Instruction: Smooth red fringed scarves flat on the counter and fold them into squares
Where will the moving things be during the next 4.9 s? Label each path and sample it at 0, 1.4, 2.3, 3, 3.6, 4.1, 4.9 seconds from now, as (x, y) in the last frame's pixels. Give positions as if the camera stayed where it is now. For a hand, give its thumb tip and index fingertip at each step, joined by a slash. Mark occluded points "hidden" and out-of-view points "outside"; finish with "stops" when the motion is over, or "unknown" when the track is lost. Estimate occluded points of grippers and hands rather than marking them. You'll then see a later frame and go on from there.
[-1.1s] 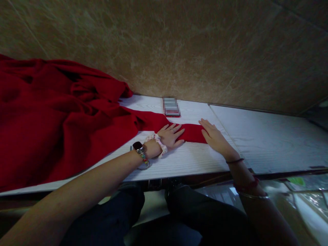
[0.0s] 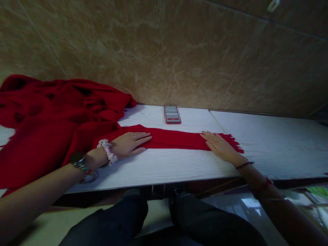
red fringed scarf: (167, 139) (148, 139) (150, 141) (174, 139) stops
left hand: (145, 147)/(151, 138) (94, 127)/(105, 126) (99, 147)/(118, 141) (162, 148)/(169, 141) (156, 145)/(170, 144) (152, 146)/(169, 144) (161, 145)/(168, 144)
right hand: (207, 143)/(200, 135) (176, 145)/(168, 139) (190, 146)/(179, 142) (192, 144)/(180, 139) (195, 145)/(180, 141) (194, 145)/(181, 141) (189, 147)/(180, 142)

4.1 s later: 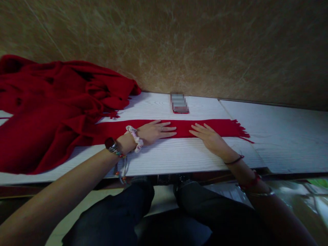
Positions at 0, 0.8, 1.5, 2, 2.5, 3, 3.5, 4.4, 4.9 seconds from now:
left hand: (159, 135)/(176, 134) (168, 135)/(176, 133) (170, 137)/(176, 132) (157, 134)/(174, 130) (158, 138)/(173, 134) (172, 136)/(174, 123) (170, 137)/(171, 122) (167, 136)/(171, 123) unknown
right hand: (203, 136)/(189, 131) (197, 138)/(188, 132) (192, 138)/(185, 130) (196, 136)/(186, 132) (194, 141)/(185, 134) (176, 131)/(176, 120) (194, 129)/(193, 120) (216, 125)/(214, 118) (202, 128)/(199, 120)

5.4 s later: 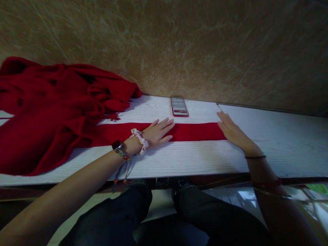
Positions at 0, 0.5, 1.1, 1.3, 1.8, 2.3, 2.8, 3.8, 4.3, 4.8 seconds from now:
right hand: (217, 124)/(215, 115) (202, 137)/(198, 134) (206, 139)/(202, 140) (204, 138)/(202, 139) (195, 136)/(191, 133) (183, 144)/(179, 132) (176, 137)/(174, 126) (173, 133)/(169, 123) (185, 132)/(183, 123) (177, 134)/(175, 124)

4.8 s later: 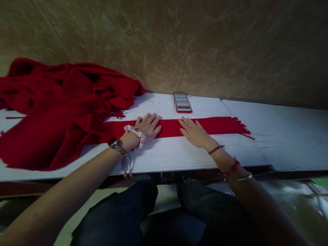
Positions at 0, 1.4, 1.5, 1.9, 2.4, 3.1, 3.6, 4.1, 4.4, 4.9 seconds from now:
red fringed scarf: (172, 128) (172, 128) (172, 128) (172, 128) (172, 128) (172, 128) (172, 128) (163, 129) stops
left hand: (160, 126)/(159, 117) (173, 134)/(177, 125) (173, 135)/(177, 126) (171, 135)/(176, 126) (172, 135)/(175, 125) (158, 136)/(160, 124) (155, 136)/(158, 123) (150, 136)/(159, 132) (144, 136)/(160, 130) (145, 137)/(161, 134)
right hand: (182, 130)/(179, 121) (210, 122)/(208, 115) (211, 123)/(209, 116) (209, 126)/(209, 117) (190, 133)/(187, 123) (185, 135)/(181, 125) (172, 134)/(169, 122) (173, 137)/(165, 130) (173, 136)/(166, 131) (177, 135)/(165, 132)

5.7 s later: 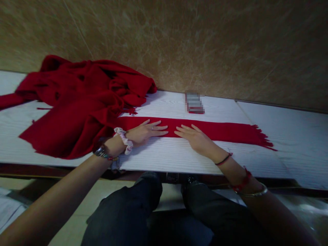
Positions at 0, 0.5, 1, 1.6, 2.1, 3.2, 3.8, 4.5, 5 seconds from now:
red fringed scarf: (172, 128) (179, 128) (179, 128) (179, 128) (179, 128) (179, 128) (179, 128) (179, 128) (184, 129)
left hand: (146, 137)/(166, 134) (170, 132)/(176, 124) (167, 132)/(171, 119) (164, 131)/(166, 118) (159, 127)/(160, 115) (176, 126)/(178, 117) (177, 128)/(179, 119) (194, 130)/(195, 123) unknown
right hand: (190, 138)/(174, 133) (188, 142)/(181, 131) (185, 134)/(184, 123) (194, 131)/(191, 121) (175, 129)/(174, 118) (189, 135)/(187, 124) (244, 132)/(241, 125) (205, 137)/(201, 126) (200, 139)/(194, 137)

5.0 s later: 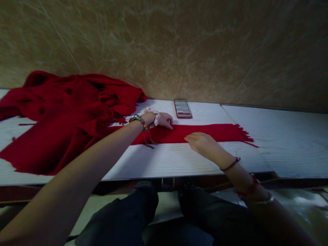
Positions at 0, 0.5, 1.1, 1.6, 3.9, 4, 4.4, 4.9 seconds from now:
red fringed scarf: (173, 135) (173, 135) (180, 134) (186, 134) (172, 133) (173, 132) (193, 117) (187, 141)
right hand: (190, 143)/(184, 142) (186, 142)/(183, 142) (192, 140)/(186, 139) (198, 142)/(193, 139) (182, 139)/(180, 141) (183, 137)/(181, 139) (211, 121)/(204, 112) (239, 134)/(231, 128)

